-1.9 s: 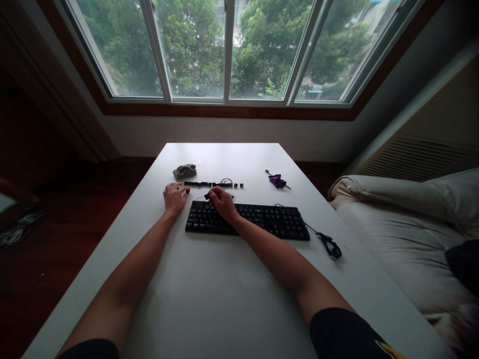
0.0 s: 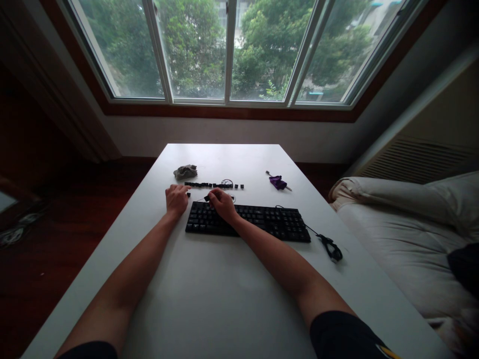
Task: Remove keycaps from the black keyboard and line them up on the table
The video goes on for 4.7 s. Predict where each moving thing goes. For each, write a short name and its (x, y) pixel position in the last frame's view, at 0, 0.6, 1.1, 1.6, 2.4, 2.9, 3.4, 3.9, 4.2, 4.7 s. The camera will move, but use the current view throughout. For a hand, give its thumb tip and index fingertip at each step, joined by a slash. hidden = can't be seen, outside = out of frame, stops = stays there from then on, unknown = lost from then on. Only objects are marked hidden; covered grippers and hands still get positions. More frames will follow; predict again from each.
left hand: (185, 194)/(191, 189) (188, 196)/(192, 192) (185, 196)/(191, 186) (184, 194)/(187, 182) (181, 195)/(185, 182) (176, 193)/(179, 183) (175, 194)/(178, 188) stops

